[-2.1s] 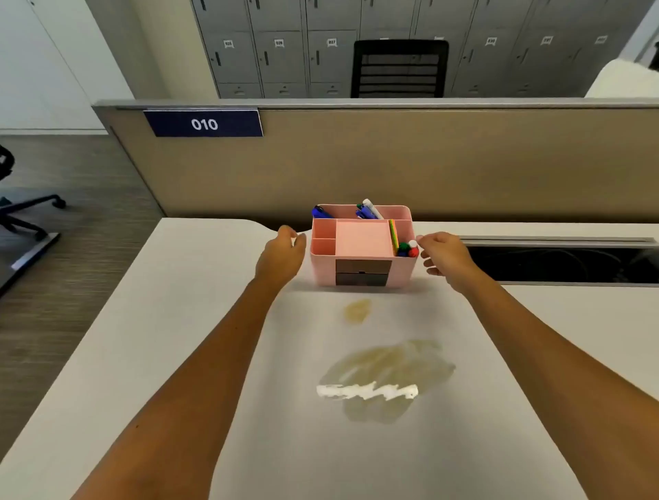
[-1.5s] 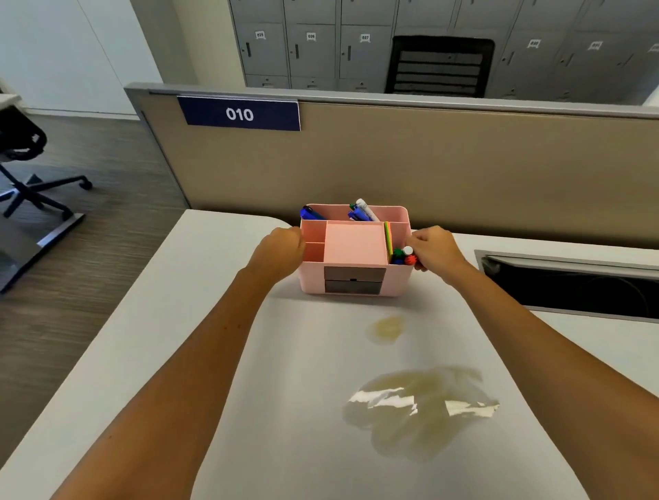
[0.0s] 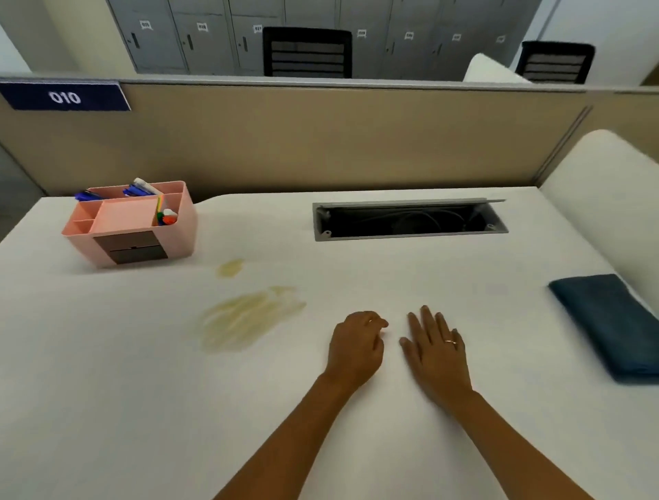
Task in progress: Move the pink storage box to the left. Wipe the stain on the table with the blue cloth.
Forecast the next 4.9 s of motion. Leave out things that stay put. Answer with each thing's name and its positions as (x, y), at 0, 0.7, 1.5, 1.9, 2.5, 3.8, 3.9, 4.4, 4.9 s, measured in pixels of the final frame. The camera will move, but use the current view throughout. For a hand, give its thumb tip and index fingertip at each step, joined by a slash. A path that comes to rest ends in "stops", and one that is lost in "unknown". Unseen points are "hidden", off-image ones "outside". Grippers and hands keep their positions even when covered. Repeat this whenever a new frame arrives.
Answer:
blue cloth: (613, 325) outside (456, 294) (341, 304) (303, 308) (300, 326) (318, 323) (276, 315) (262, 333)
left hand: (381, 335)/(389, 325) (453, 315)/(443, 292) (337, 358)/(350, 342) (157, 355)/(158, 335) (152, 329)/(151, 308) (151, 327)/(144, 305) stops
right hand: (413, 340)/(418, 318) (588, 332)/(608, 307) (426, 301)/(431, 277) (332, 303)/(334, 270) (291, 303)/(301, 274) (299, 322)/(296, 303) (313, 317)/(312, 297) (270, 310)/(269, 291) (260, 327)/(258, 308)

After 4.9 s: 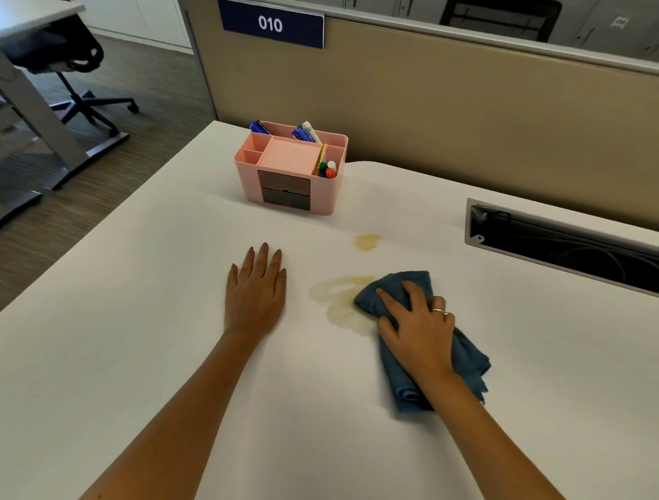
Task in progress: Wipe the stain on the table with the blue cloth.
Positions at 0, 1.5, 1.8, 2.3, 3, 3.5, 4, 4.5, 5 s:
blue cloth: (423, 339) (396, 328) (340, 327) (444, 319) (430, 343) (425, 268) (418, 277) (375, 269) (416, 273)
left hand: (279, 272)/(274, 248) (261, 276)/(259, 253) (249, 275)/(254, 253) (247, 281)/(258, 254) (248, 279)/(257, 249) (262, 263)/(269, 236) (261, 261)/(268, 235) (264, 262)/(272, 236) (269, 251)/(280, 227)
right hand: (386, 318)/(384, 295) (361, 303)/(354, 279) (302, 314)/(301, 287) (398, 287)/(413, 263) (392, 319)/(393, 300) (398, 232)/(403, 222) (388, 252)/(387, 238) (337, 247)/(343, 232) (387, 238)/(396, 228)

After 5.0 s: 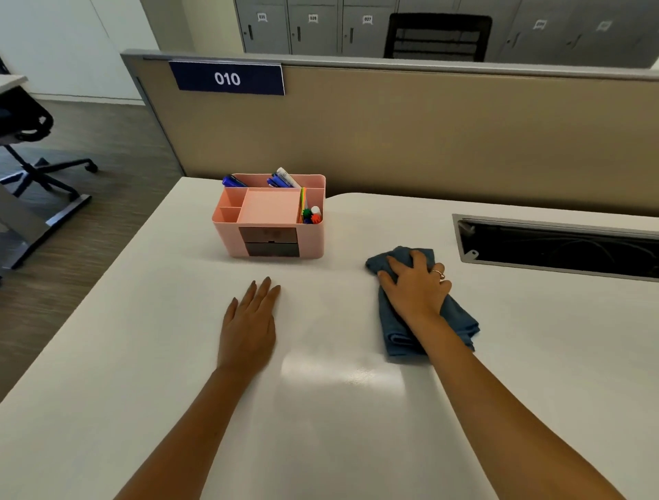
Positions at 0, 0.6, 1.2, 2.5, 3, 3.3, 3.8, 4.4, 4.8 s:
blue cloth: (420, 303) (465, 357) (410, 311) (451, 348) (332, 320) (390, 339) (388, 340) (482, 392) (391, 386)
left hand: (265, 309)/(272, 281) (263, 308)/(275, 279) (265, 304)/(278, 278) (261, 299)/(271, 271) (261, 298)/(269, 270) (260, 296)/(267, 268) (255, 296)/(266, 268) (236, 310)/(247, 280) (239, 315)/(249, 284)
right hand: (384, 273)/(391, 259) (430, 324)/(432, 305) (380, 278)/(387, 261) (432, 313)/(445, 298) (300, 286)/(311, 268) (372, 307)/(379, 292) (358, 302)/(371, 285) (449, 354)/(463, 336) (357, 346)/(373, 322)

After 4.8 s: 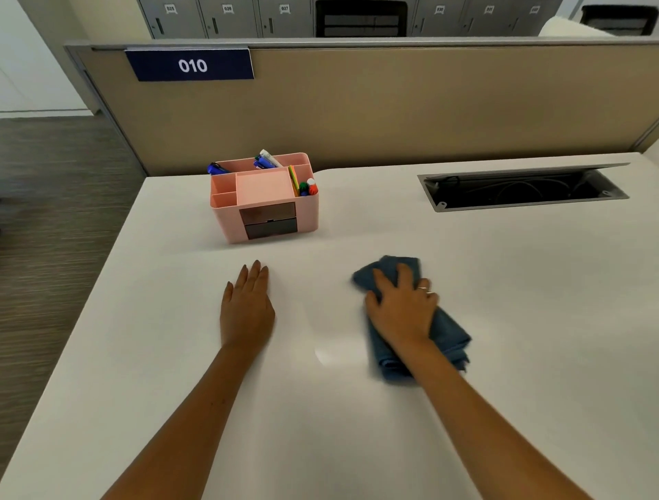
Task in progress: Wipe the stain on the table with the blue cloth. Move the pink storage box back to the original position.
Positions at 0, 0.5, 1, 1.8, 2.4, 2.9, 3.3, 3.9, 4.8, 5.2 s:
pink storage box: (265, 199) (265, 199) (265, 199) (265, 199) (265, 199) (265, 199) (265, 199) (265, 199) (278, 189) (351, 177)
blue cloth: (411, 319) (433, 326) (383, 338) (497, 312) (378, 335) (458, 305) (445, 322) (448, 337) (448, 326) (448, 326)
left hand: (258, 293)/(260, 264) (263, 321)/(263, 291) (258, 324)/(259, 294) (256, 306)/(255, 279) (258, 305)/(255, 277) (257, 312)/(256, 281) (256, 308)/(255, 281) (250, 288)/(245, 268) (227, 177)/(227, 188) (307, 163)/(305, 176)
right hand: (375, 294)/(382, 271) (412, 311)/(412, 290) (344, 322)/(348, 297) (468, 283)/(474, 266) (342, 322)/(336, 300) (422, 272)/(429, 254) (421, 301)/(417, 286) (416, 254)/(421, 256) (321, 163)/(321, 175) (394, 158)/(393, 171)

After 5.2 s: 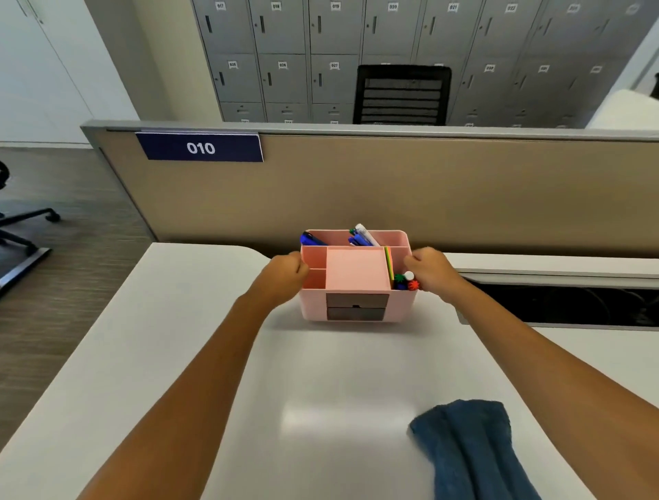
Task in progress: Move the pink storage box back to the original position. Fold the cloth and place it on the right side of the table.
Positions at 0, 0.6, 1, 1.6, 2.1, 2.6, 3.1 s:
pink storage box: (357, 276) (369, 281) (367, 288) stops
blue cloth: (476, 461) (476, 461) (476, 461) (462, 424) (478, 379) (542, 425) (646, 420)
left hand: (306, 258)/(306, 269) (314, 266)/(306, 264) (409, 383)/(400, 369) outside outside/(519, 476) outside outside
right hand: (411, 259)/(409, 274) (430, 264)/(424, 284) (496, 387)/(502, 383) outside/(541, 489) outside/(643, 456) outside outside

